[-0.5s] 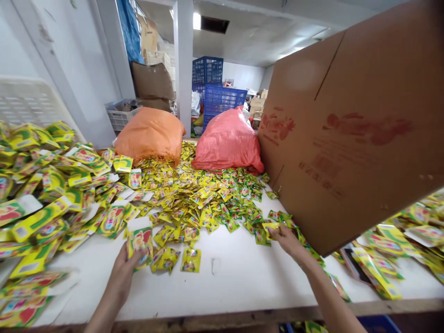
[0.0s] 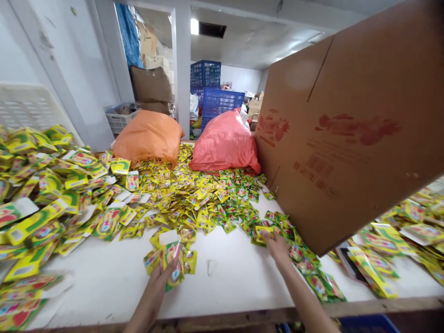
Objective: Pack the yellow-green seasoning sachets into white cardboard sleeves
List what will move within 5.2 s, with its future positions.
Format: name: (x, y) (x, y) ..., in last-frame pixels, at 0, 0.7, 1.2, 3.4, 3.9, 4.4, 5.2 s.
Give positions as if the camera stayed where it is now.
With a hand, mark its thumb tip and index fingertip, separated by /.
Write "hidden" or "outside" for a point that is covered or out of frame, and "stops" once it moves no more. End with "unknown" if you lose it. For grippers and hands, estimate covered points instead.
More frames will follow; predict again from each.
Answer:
yellow-green cardboard sleeve: (173, 261) (195, 281) (196, 291) hidden hidden hidden hidden
yellow-green cardboard sleeve: (108, 222) (108, 222) (108, 222) (108, 222) (108, 222) (118, 232) (138, 254)
bunch of yellow-green sachets: (249, 233) (212, 245) (200, 261) hidden hidden hidden hidden
left hand: (180, 256)/(181, 252) (207, 279)/(204, 281) (207, 286)/(209, 275) unknown

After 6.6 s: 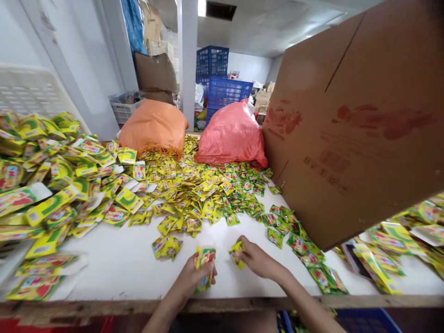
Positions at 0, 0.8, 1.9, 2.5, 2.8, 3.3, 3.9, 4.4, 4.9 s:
yellow-green cardboard sleeve: (205, 266) (204, 278) (200, 276) (198, 276) (197, 275) (192, 280) (192, 283) (215, 280) hidden
yellow-green cardboard sleeve: (47, 265) (47, 265) (47, 265) (47, 265) (47, 265) (47, 265) (47, 265) (47, 265) (67, 254)
bunch of yellow-green sachets: (237, 253) (208, 255) hidden hidden hidden hidden hidden hidden hidden
left hand: (215, 261)/(213, 265) (216, 271)/(216, 272) (201, 263)/(200, 248) (201, 258)/(204, 257) (203, 257)/(205, 258) (200, 264)/(204, 262) (201, 278)/(204, 262) (176, 271)/(178, 248) (80, 260)/(84, 254)
right hand: (237, 251)/(238, 249) (210, 253)/(210, 249) (212, 258)/(209, 248) (206, 260)/(205, 259) (207, 257)/(208, 263) (206, 265)/(204, 266) (206, 277)/(204, 264) (227, 271)/(225, 260) (239, 257)/(237, 253)

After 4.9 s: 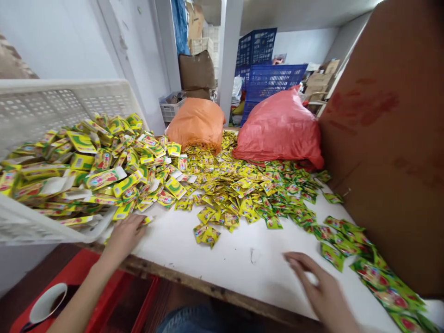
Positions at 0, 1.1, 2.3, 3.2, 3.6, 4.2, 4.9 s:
yellow-green cardboard sleeve: (139, 220) hidden (233, 255) (235, 257) (234, 261) (236, 268) (235, 267)
bunch of yellow-green sachets: (207, 235) (272, 236) (240, 242) (239, 244) hidden hidden hidden
right hand: (288, 263)/(284, 259) (271, 236)/(276, 232) (239, 245)/(241, 236) (238, 243)/(239, 242) (241, 247)/(239, 256) (245, 255)/(242, 256) (242, 251)/(240, 250)

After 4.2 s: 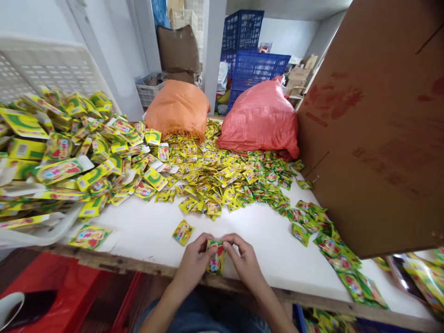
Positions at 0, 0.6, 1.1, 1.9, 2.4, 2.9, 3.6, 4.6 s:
yellow-green cardboard sleeve: (216, 257) (215, 256) (229, 260) hidden hidden hidden hidden hidden
yellow-green cardboard sleeve: (145, 191) (145, 191) (145, 191) (148, 218) (156, 222) (194, 231) (227, 256) (225, 255)
bunch of yellow-green sachets: (183, 232) (183, 232) (183, 232) (179, 235) (222, 241) (323, 232) (270, 251) hidden
left hand: (216, 247)/(217, 245) (216, 239)/(218, 237) (205, 240)/(208, 233) (143, 235)/(157, 226) (163, 223)/(156, 217) (204, 230)/(191, 217) (241, 256)/(235, 252) (238, 259)/(237, 259)
right hand: (225, 243)/(222, 244) (222, 240)/(220, 239) (243, 251)/(239, 247) (188, 237)/(186, 233) (224, 240)/(223, 238) (320, 228)/(318, 232) (267, 252)/(267, 243) (228, 238)/(228, 246)

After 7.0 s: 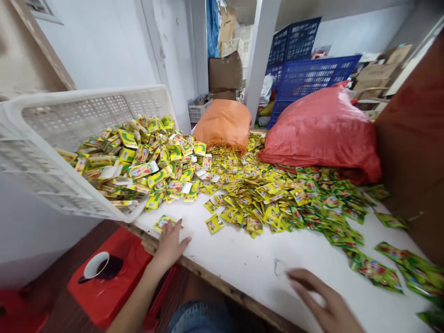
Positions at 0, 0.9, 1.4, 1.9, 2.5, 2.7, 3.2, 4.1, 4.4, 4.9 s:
yellow-green cardboard sleeve: (165, 225) (207, 235) (253, 259) (266, 274) (263, 275) (262, 274) (262, 268) (258, 267) (258, 266) hidden
bunch of yellow-green sachets: hidden (371, 257) (351, 279) (318, 305) (267, 264) (267, 257) hidden hidden hidden hidden
left hand: (184, 236)/(179, 220) (213, 241)/(204, 226) (260, 264)/(252, 256) (275, 281)/(270, 275) (273, 287)/(273, 282) (271, 281)/(272, 278) (260, 257)/(253, 240) (256, 254)/(257, 256) (257, 251)/(258, 253) (231, 235)/(235, 225)
right hand: (295, 283)/(292, 276) (362, 247)/(355, 244) (351, 277)/(349, 264) (316, 308)/(314, 296) (278, 266)/(265, 261) (274, 258)/(267, 243) (273, 268)/(275, 256) (263, 259)/(260, 259) (263, 254)/(261, 256) unknown

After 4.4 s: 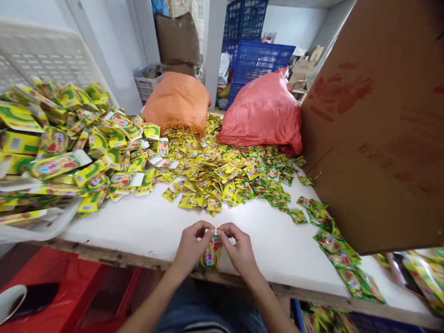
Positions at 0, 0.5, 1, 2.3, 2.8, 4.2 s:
yellow-green cardboard sleeve: (124, 179) (124, 179) (126, 180) (199, 237) (209, 246) (217, 244)
bunch of yellow-green sachets: hidden hidden hidden (305, 209) (280, 264) (218, 233)
left hand: (214, 232)/(215, 233) (188, 224)/(192, 213) (141, 197)/(142, 185) (206, 227)/(198, 231) (215, 240)/(210, 230) (229, 252)/(227, 250)

